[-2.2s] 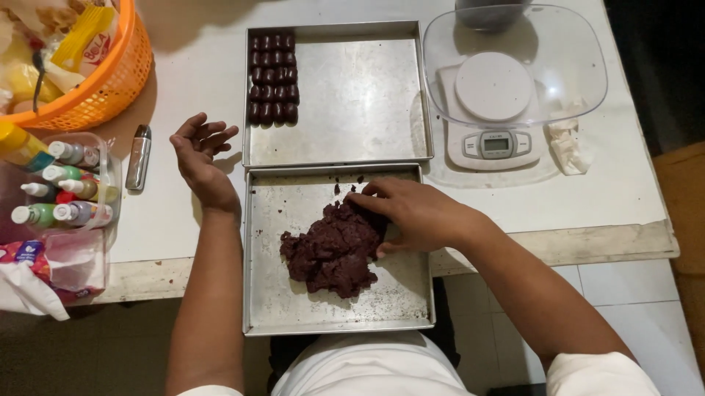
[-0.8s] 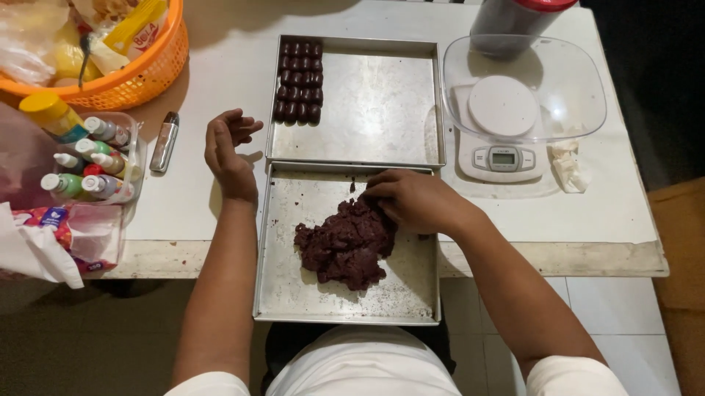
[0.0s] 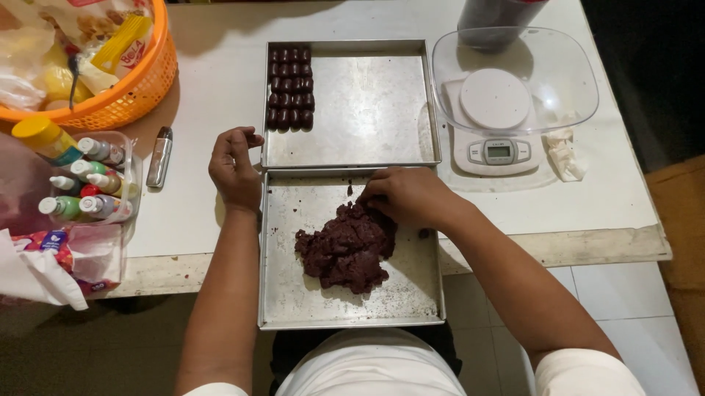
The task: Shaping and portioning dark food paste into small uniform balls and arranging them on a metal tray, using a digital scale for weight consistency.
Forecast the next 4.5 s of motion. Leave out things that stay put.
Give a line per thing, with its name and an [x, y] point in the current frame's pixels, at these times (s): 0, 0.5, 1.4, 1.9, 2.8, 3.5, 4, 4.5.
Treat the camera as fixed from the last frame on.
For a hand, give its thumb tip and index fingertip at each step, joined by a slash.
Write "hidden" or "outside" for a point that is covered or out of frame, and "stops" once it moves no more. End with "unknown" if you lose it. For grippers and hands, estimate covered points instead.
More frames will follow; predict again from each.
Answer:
left hand: [233, 134]/[252, 132] [290, 134]/[299, 131] [351, 134]/[358, 121] [268, 121]/[323, 92] [235, 125]/[287, 81] [267, 123]/[326, 91] [236, 131]/[292, 85] [246, 120]/[316, 81]
right hand: [372, 206]/[368, 200] [397, 198]/[380, 195] [372, 182]/[371, 167] [321, 171]/[300, 157] [321, 209]/[290, 176] [322, 197]/[299, 152] [320, 213]/[289, 181] [316, 204]/[290, 173]

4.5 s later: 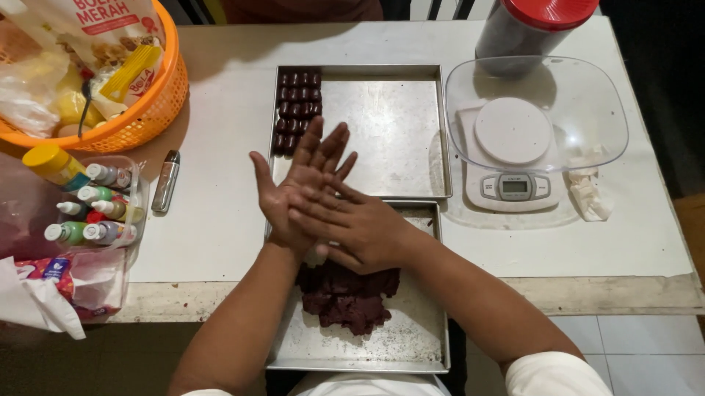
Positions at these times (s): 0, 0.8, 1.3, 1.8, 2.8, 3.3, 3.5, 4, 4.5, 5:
left hand: [244, 157]/[319, 116] [352, 172]/[354, 158] [349, 176]/[346, 154] [351, 179]/[351, 158] [261, 158]/[333, 121] [251, 155]/[318, 116] [254, 155]/[320, 117] [253, 158]/[318, 120] [258, 155]/[322, 121] [262, 149]/[328, 124]
right hand: [314, 247]/[287, 215] [346, 180]/[351, 158] [352, 178]/[354, 158] [352, 180]/[354, 162] [322, 204]/[312, 160] [320, 248]/[292, 213] [324, 236]/[297, 198] [326, 223]/[305, 179] [328, 205]/[315, 160] [327, 200]/[315, 163]

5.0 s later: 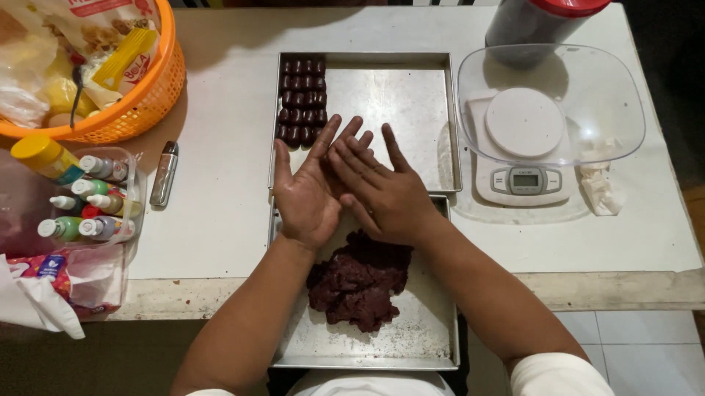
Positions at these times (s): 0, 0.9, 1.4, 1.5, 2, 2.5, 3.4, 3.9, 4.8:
small oblong piece of dark paste: hidden hidden hidden hidden hidden [335, 194] [363, 166] [355, 174] [341, 187]
left hand: [269, 142]/[338, 115] [256, 146]/[327, 110] [262, 145]/[331, 116] [260, 148]/[330, 117] [260, 144]/[333, 113] [314, 135]/[352, 127] [361, 166]/[365, 162] [292, 136]/[356, 126] [317, 136]/[361, 135]
right hand: [337, 196]/[325, 156] [330, 216]/[311, 169] [329, 232]/[305, 189] [329, 216]/[312, 170] [331, 217]/[312, 169] [338, 203]/[324, 168] [354, 180]/[357, 147] [325, 227]/[306, 186] [339, 197]/[329, 163]

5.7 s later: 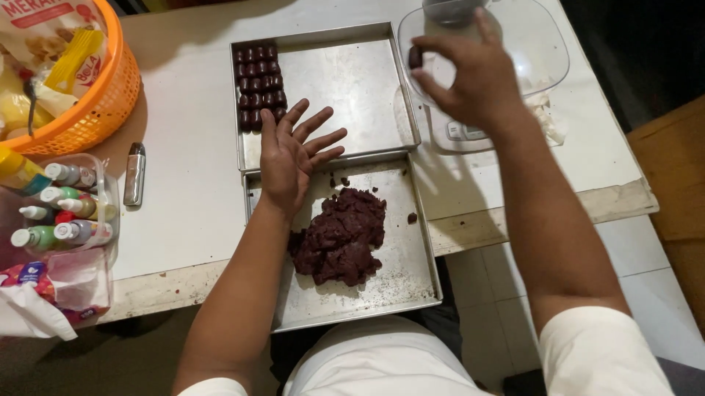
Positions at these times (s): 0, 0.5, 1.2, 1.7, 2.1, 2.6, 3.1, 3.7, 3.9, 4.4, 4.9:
small oblong piece of dark paste: [415, 57] [462, 68] [466, 62] [449, 75] [361, 88] [326, 110] [293, 132] [301, 133] stops
left hand: [263, 112]/[309, 99] [257, 115]/[314, 103] [236, 120]/[295, 107] [243, 117]/[299, 108] [303, 118]/[314, 105] [318, 123]/[329, 119] [281, 126]/[303, 112] [321, 130]/[310, 113] [325, 130]/[316, 117] stops
right hand: [414, 79]/[417, 46] [452, 49]/[469, 20] [349, 181]/[346, 176] [447, 71]/[470, 75] [358, 99]/[359, 75] [331, 160]/[338, 125] [444, 153]/[455, 132] [436, 158]/[436, 140] [443, 149]/[445, 140] [541, 129]/[540, 112] [533, 127]/[556, 121]

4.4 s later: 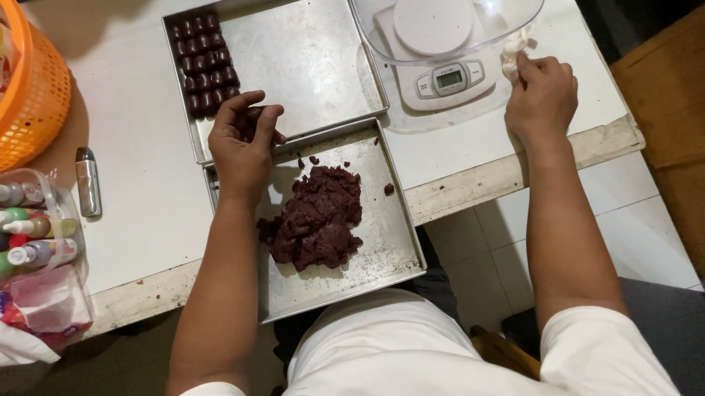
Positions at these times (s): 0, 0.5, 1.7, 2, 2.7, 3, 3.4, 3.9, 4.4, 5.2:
small oblong piece of dark paste: [250, 119] [250, 119] [247, 126] [295, 86] outside [434, 9] [433, 8] [433, 8] [433, 8] [439, 16]
left hand: [277, 110]/[264, 98] [272, 110]/[261, 100] [230, 110]/[253, 89] [183, 111]/[236, 77] [214, 103]/[255, 77] [222, 107]/[260, 82] [178, 114]/[213, 82] [175, 112]/[214, 84] [178, 119]/[220, 89] [140, 136]/[176, 87]
right hand: [520, 75]/[518, 56] [511, 75]/[535, 65] [288, 154]/[260, 121] [252, 154]/[218, 125] [387, 13]/[403, 5] [417, 24]/[443, 1] [282, 162]/[279, 156] [296, 164]/[300, 157] [309, 165]/[305, 154] [433, 24]/[441, 9]

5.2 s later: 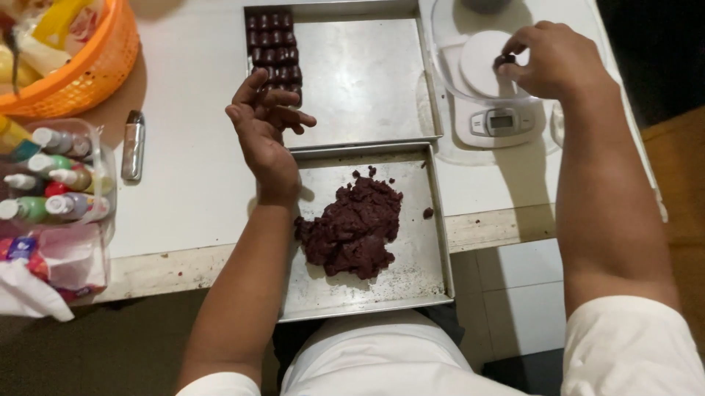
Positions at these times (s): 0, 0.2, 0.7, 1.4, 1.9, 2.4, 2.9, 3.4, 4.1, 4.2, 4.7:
small oblong piece of dark paste: [504, 62] [500, 35] [284, 104] [260, 115] stops
small rough lump of dark paste: hidden hidden hidden hidden hidden hidden hidden [394, 194] [503, 79] [538, 61] hidden
left hand: [228, 114]/[266, 75] [201, 121]/[230, 75] [139, 107]/[160, 75] [161, 107]/[181, 80] [161, 109]/[187, 81] [163, 116]/[186, 89] [165, 115]/[190, 90] [174, 116]/[210, 95] [174, 115]/[217, 94] [175, 113]/[217, 93] [177, 107]/[217, 89]
right hand: [499, 67]/[507, 56] [498, 39]/[507, 37] [290, 108]/[279, 97] [261, 126]/[270, 117] [321, 254]/[300, 218] [348, 217]/[345, 196] [374, 216]/[368, 194] [389, 207]/[378, 188] [479, 79]/[493, 81] [510, 46]/[518, 61] [513, 49]/[523, 60]

